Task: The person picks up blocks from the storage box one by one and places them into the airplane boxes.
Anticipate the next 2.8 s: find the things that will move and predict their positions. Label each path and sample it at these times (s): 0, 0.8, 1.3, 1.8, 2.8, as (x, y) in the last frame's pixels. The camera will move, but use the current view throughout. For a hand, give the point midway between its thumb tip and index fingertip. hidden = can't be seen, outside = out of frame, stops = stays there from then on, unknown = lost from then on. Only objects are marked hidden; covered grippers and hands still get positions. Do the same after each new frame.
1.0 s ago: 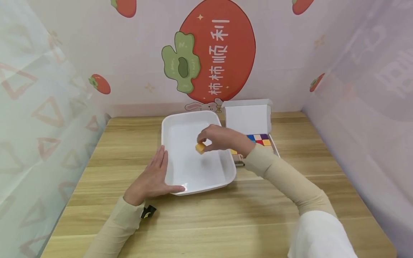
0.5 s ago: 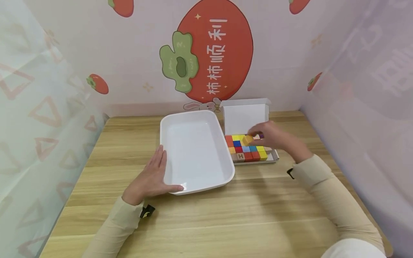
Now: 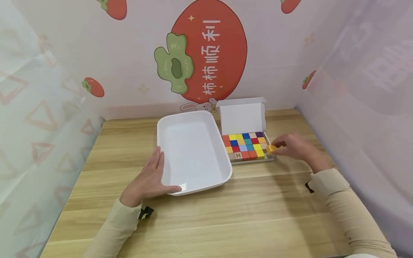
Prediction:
orange-yellow wooden block: (272, 149) (268, 151) (267, 152) (267, 151) (273, 132)
white cardboard box of colorful blocks: (244, 135) (244, 135) (245, 134) (245, 133) (254, 117)
right hand: (273, 151) (268, 154) (266, 153) (267, 151) (272, 136)

